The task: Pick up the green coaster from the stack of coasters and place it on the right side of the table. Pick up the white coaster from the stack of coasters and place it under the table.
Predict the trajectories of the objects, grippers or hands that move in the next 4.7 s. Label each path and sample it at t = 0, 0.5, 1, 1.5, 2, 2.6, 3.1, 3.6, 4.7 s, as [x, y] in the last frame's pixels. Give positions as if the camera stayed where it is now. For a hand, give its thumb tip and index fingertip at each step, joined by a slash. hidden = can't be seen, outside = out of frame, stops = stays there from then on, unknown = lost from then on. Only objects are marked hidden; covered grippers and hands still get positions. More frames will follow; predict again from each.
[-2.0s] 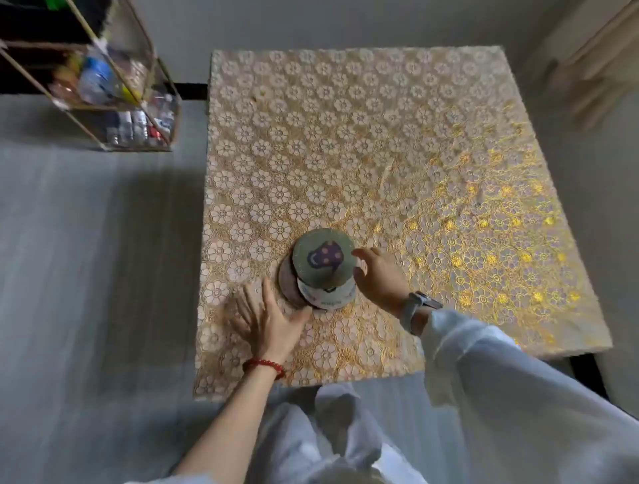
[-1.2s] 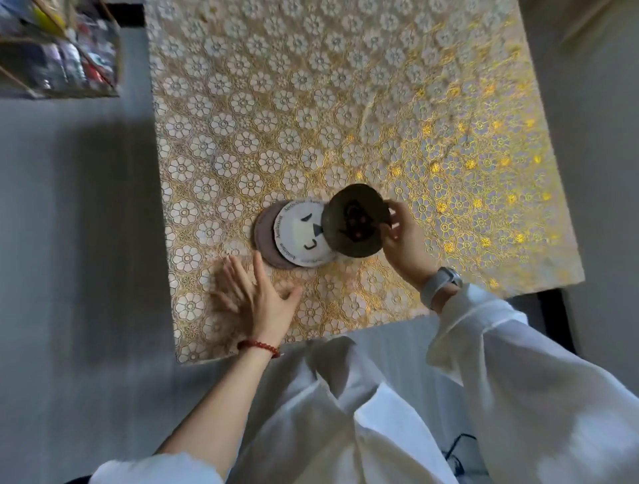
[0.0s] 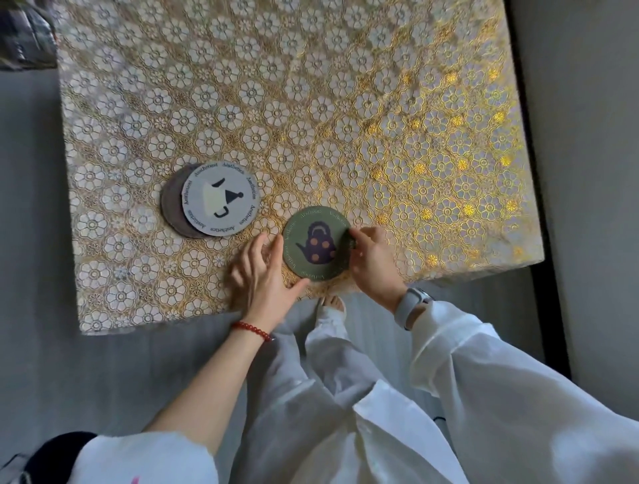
white teapot coaster: [220, 199] [220, 199] [220, 199] [220, 199] [220, 199] [191, 193] [20, 184] [89, 91] [123, 108]
left hand: [308, 279]/[279, 233] [305, 281]/[276, 237] [305, 280]/[275, 237] [305, 279]/[274, 236] [215, 259]/[198, 238] [165, 269]/[147, 239] outside outside [92, 72]/[130, 64]
right hand: [355, 247]/[351, 226] [352, 257]/[343, 239] [350, 263]/[342, 240] [347, 272]/[342, 241] [282, 233]/[279, 199] [206, 202]/[197, 178] [12, 172]/[8, 148] [96, 92]/[105, 66] [104, 126]/[138, 132]

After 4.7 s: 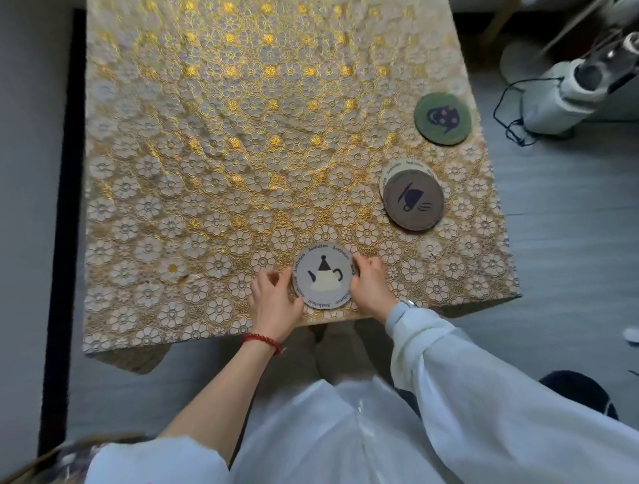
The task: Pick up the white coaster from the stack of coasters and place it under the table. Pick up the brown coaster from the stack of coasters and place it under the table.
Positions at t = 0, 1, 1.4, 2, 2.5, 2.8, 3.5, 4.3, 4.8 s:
brown coffee cup coaster: [413, 201] [413, 201] [413, 201] [412, 199] [326, 187] [131, 281] outside [4, 133] [81, 112]
left hand: [301, 293]/[288, 264] [303, 303]/[279, 267] [308, 273]/[276, 236] [347, 226]/[325, 182] [309, 208]/[287, 172] [115, 280]/[122, 262] outside outside [51, 101]/[80, 94]
right hand: [355, 277]/[351, 257] [343, 279]/[337, 255] [388, 238]/[384, 221] [414, 200]/[423, 165] [327, 172]/[316, 157] [137, 256]/[118, 232] outside [35, 151]/[56, 142] [105, 140]/[128, 140]

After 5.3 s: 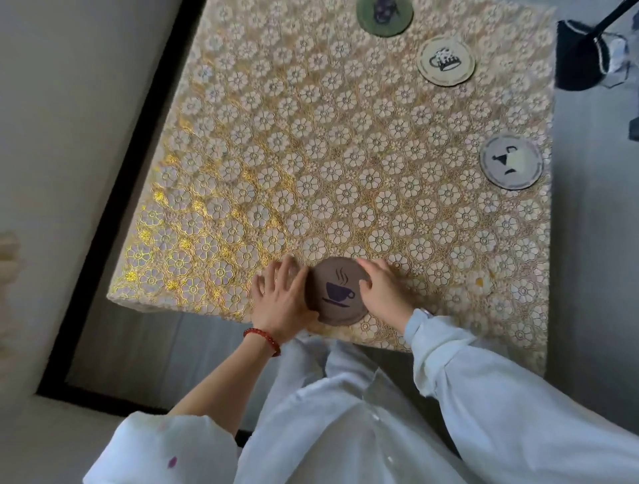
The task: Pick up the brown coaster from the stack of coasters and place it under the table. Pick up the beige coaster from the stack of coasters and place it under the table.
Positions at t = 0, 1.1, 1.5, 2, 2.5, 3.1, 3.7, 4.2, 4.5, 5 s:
beige mug coaster: [445, 61] [445, 61] [445, 61] [445, 61] [445, 61] [441, 47] [243, 159] outside outside [24, 8]
left hand: [315, 312]/[307, 262] [310, 315]/[308, 257] [311, 316]/[308, 258] [309, 231]/[311, 217] [366, 101]/[363, 78] [372, 121]/[361, 91] [202, 172]/[196, 161] outside outside outside
right hand: [362, 277]/[358, 254] [356, 310]/[368, 265] [359, 312]/[367, 266] [380, 252]/[375, 234] [440, 83]/[441, 78] [455, 64]/[464, 46] [260, 142]/[245, 128] outside outside outside

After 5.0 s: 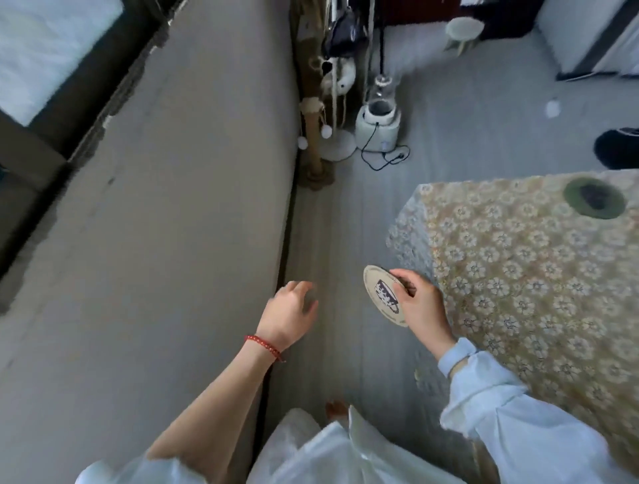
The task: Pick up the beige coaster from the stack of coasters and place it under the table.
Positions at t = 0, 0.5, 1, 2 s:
beige mug coaster: [387, 295] [480, 289] [489, 306] [502, 332]
left hand: [313, 300]/[312, 285] [423, 242]/[430, 238] [460, 285]/[484, 276] [470, 319]/[510, 301]
right hand: [395, 283]/[390, 273] [508, 284]/[510, 274] [492, 338]/[521, 339] [488, 351]/[542, 363]

